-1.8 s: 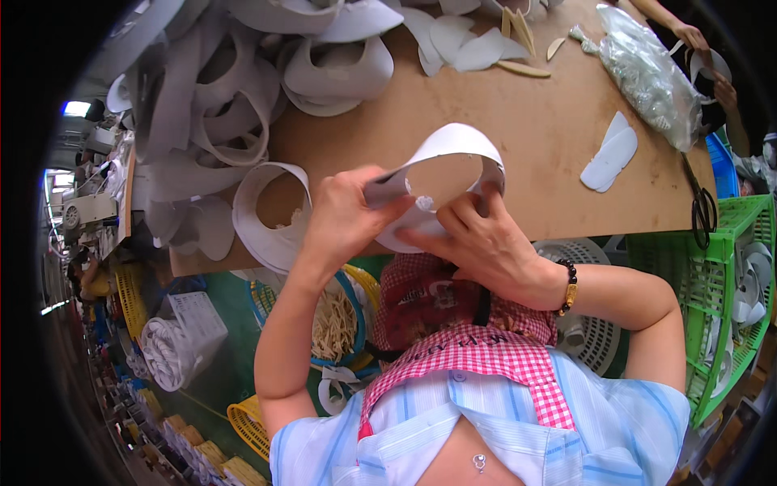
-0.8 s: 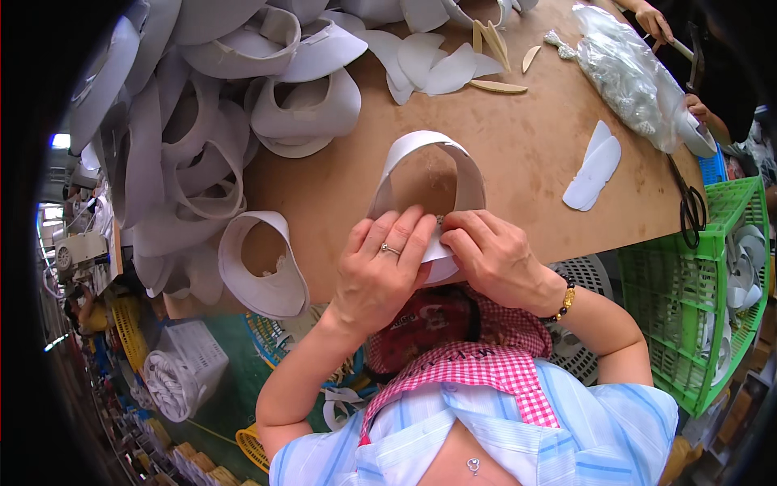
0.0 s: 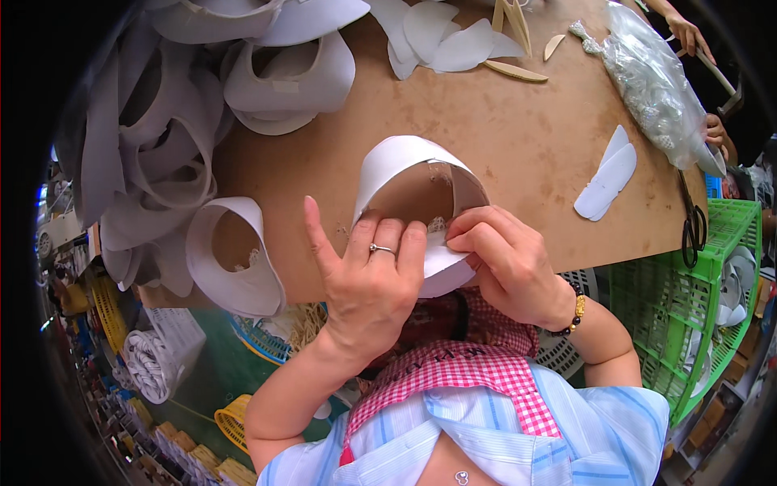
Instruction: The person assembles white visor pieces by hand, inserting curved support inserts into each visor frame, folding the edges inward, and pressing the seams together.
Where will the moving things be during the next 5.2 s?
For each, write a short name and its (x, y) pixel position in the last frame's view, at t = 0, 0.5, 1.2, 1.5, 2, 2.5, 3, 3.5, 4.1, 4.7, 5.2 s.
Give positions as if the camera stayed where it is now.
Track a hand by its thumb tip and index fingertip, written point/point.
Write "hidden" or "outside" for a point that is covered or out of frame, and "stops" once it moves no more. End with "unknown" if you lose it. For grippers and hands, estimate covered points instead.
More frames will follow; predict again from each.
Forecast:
white visor piece with sparkly bow: (421, 209) (425, 214) (415, 212) (414, 217) (404, 205) (392, 205) (384, 223) (427, 334) (410, 304) (369, 335) (425, 303)
left hand: (408, 248)/(407, 235) (406, 275)/(418, 253) (387, 214)/(376, 209) (353, 252)/(377, 208) (348, 265)/(369, 224) (402, 282)/(397, 256) (405, 296)/(406, 269) (388, 259)/(390, 251) (366, 235)/(374, 199) (329, 268)/(321, 268) (395, 284)/(403, 275)
right hand: (471, 255)/(464, 245) (468, 274)/(444, 245) (467, 302)/(442, 257) (465, 289)/(441, 251) (442, 343)/(436, 281) (436, 250)/(420, 263) (450, 183)/(451, 201) (456, 273)/(444, 261) (442, 257)/(476, 214) (378, 239)/(385, 227) (392, 253)/(380, 236)

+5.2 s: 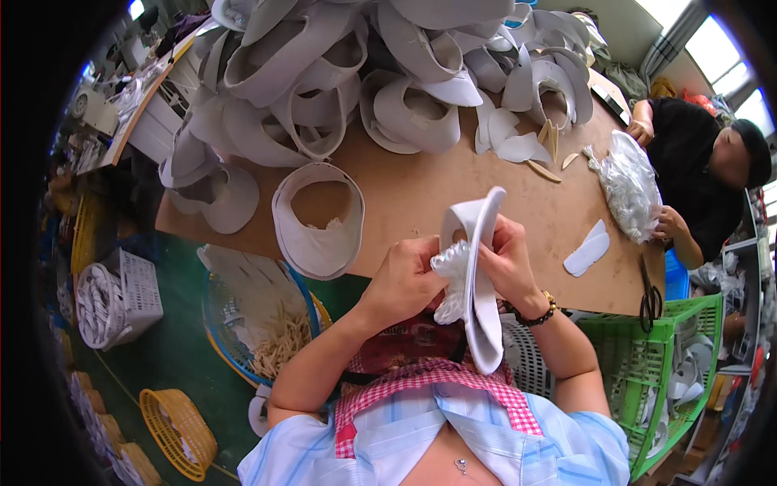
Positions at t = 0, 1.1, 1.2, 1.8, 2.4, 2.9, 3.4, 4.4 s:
white visor piece with sparkly bow: (474, 277) (524, 336) (542, 324) (316, 256) (326, 214) stops
white visor piece with loose lining: hidden hidden hidden outside outside outside (505, 238) (463, 219)
left hand: (458, 260)/(457, 263) (460, 294)/(445, 303) (462, 300)/(454, 312) (262, 224)/(253, 199) (289, 210)/(266, 193) (338, 17)/outside (500, 250)/(501, 220) (487, 153)/(474, 155)
right hand: (464, 239)/(457, 228) (484, 261)/(482, 268) (485, 253)/(483, 250) (337, 193)/(333, 175) (446, 1)/outside outside (516, 270)/(511, 256) (521, 130)/(525, 131)

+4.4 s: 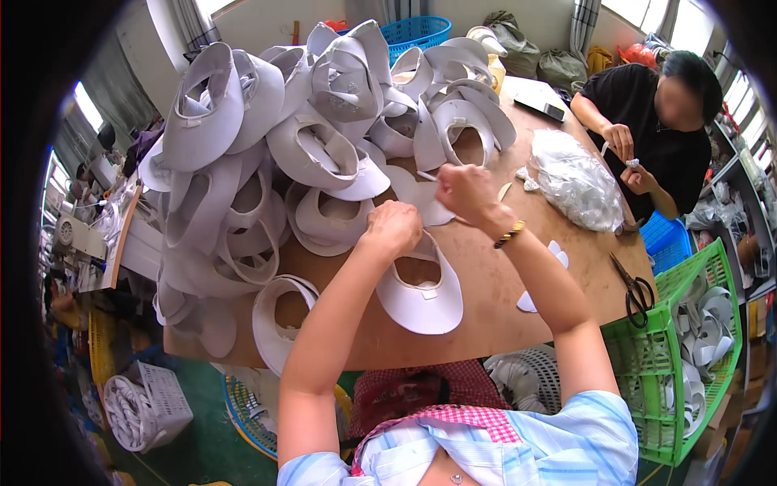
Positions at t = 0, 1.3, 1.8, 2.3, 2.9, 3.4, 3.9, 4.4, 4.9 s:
white visor piece with loose lining: (420, 286) (407, 301) (403, 296) (440, 311) (440, 312) (438, 313) (429, 286) (437, 290) (437, 290)
flat white oval insert: (544, 282) (544, 282) (544, 282) (544, 282) (544, 282) (544, 282) (544, 282) (520, 293) (503, 289)
flat white oval insert: (552, 249) (552, 249) (552, 249) (552, 249) (552, 249) (552, 249) (552, 249) (525, 301) (599, 253)
left hand: (416, 222)/(407, 226) (394, 336)/(390, 329) (395, 352)/(395, 341) (414, 339)/(396, 300) (423, 354)/(398, 301) (430, 371)/(399, 311) (405, 324)/(376, 294) (523, 334)/(509, 297) (467, 306)/(485, 306)
right hand: (441, 187)/(447, 185) (443, 325)/(449, 320) (409, 311)/(403, 294) (434, 336)/(413, 328) (411, 343)/(399, 341) (411, 350)/(407, 347) (487, 306)/(500, 278) (541, 296)/(536, 293) (643, 253)/(637, 247)

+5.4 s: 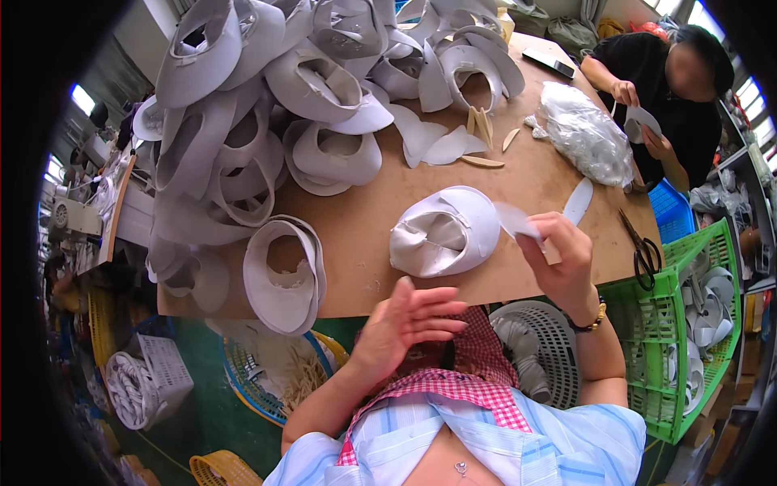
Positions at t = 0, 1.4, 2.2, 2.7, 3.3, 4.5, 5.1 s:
white visor piece with loose lining: (444, 232) (429, 212) (426, 247) (441, 307) (442, 328) (404, 278) (393, 200)
flat white oval insert: (515, 221) (469, 198) (472, 257) (462, 328) (446, 337) hidden hidden
left hand: (411, 284)/(449, 296) (416, 207)/(466, 198) (438, 300)/(451, 271) (435, 355)/(461, 319) (441, 365)/(426, 361) (387, 272)/(388, 264) (367, 241)/(363, 212)
right hand: (523, 239)/(523, 224) (483, 198)/(486, 178) (493, 226)/(492, 215) (466, 290)/(470, 264) (470, 360)/(457, 347) (429, 337)/(409, 311) (426, 213)/(407, 184)

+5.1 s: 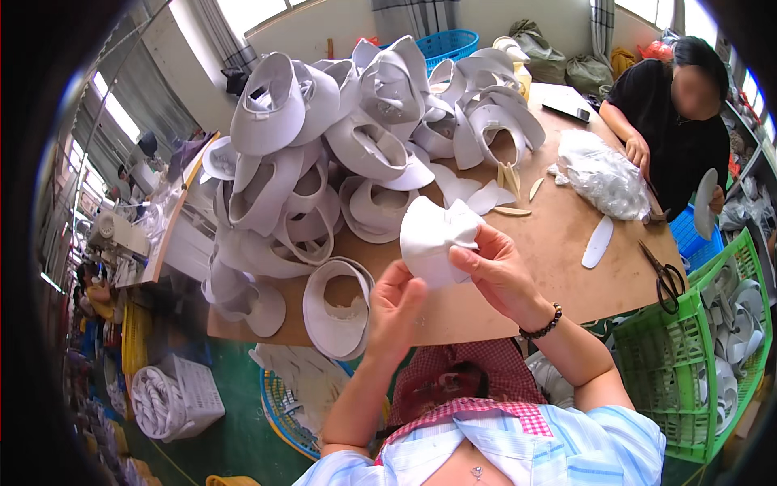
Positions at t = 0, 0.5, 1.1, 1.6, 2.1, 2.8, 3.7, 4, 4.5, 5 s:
white visor piece with loose lining: (437, 242) (452, 292) (480, 306) (474, 334) (446, 279) (479, 293) stops
curved tan support strip: (512, 211) (512, 211) (512, 211) (512, 211) (509, 211) (471, 314) (476, 301) (477, 301) (466, 312) hidden
left hand: (417, 274)/(413, 252) (445, 308)/(446, 285) (481, 336)/(477, 325) (484, 375)/(464, 361) (461, 331)/(473, 312) (470, 342)/(476, 319) (472, 342)/(470, 314) (474, 342)/(474, 314) (476, 342)/(473, 314) (480, 346)/(477, 314)
right hand: (462, 250)/(448, 230) (498, 271)/(489, 274) (533, 249)/(535, 227) (494, 368)/(488, 347) (516, 215)/(516, 205) (496, 313)/(492, 303) (493, 306)/(495, 295) (495, 304)/(496, 292) (497, 324)/(486, 300) (498, 314)/(491, 294)

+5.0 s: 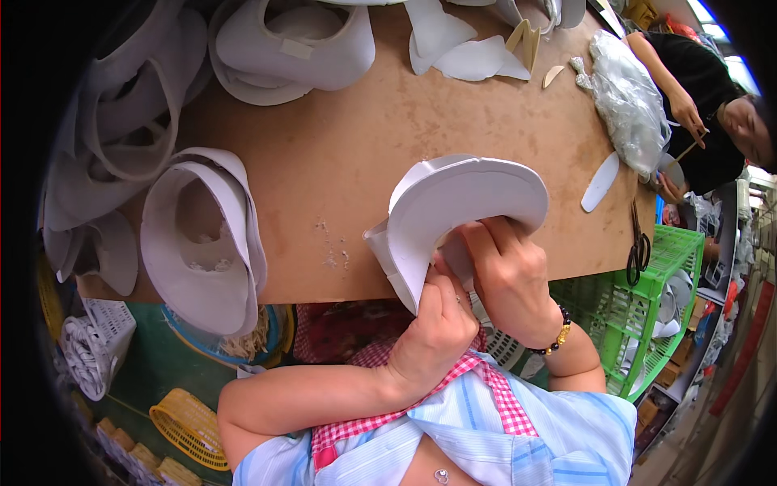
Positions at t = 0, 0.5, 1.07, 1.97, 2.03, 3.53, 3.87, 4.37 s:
white visor piece with loose lining: (452, 221) (460, 220) (470, 230) (409, 225) (407, 228) (382, 236) (394, 202) (386, 189)
left hand: (435, 299)/(438, 253) (440, 296)/(442, 253) (440, 298)/(441, 258) (397, 312)/(400, 286) (397, 310)/(400, 286) (365, 296)/(373, 270) (394, 278)/(391, 244) (422, 237)/(417, 216)
right hand: (469, 254)/(466, 223) (462, 253)/(464, 222) (483, 283)/(473, 239) (435, 279)/(422, 245) (432, 280)/(421, 246) (433, 283)/(411, 256) (424, 254)/(402, 226) (437, 283)/(420, 270)

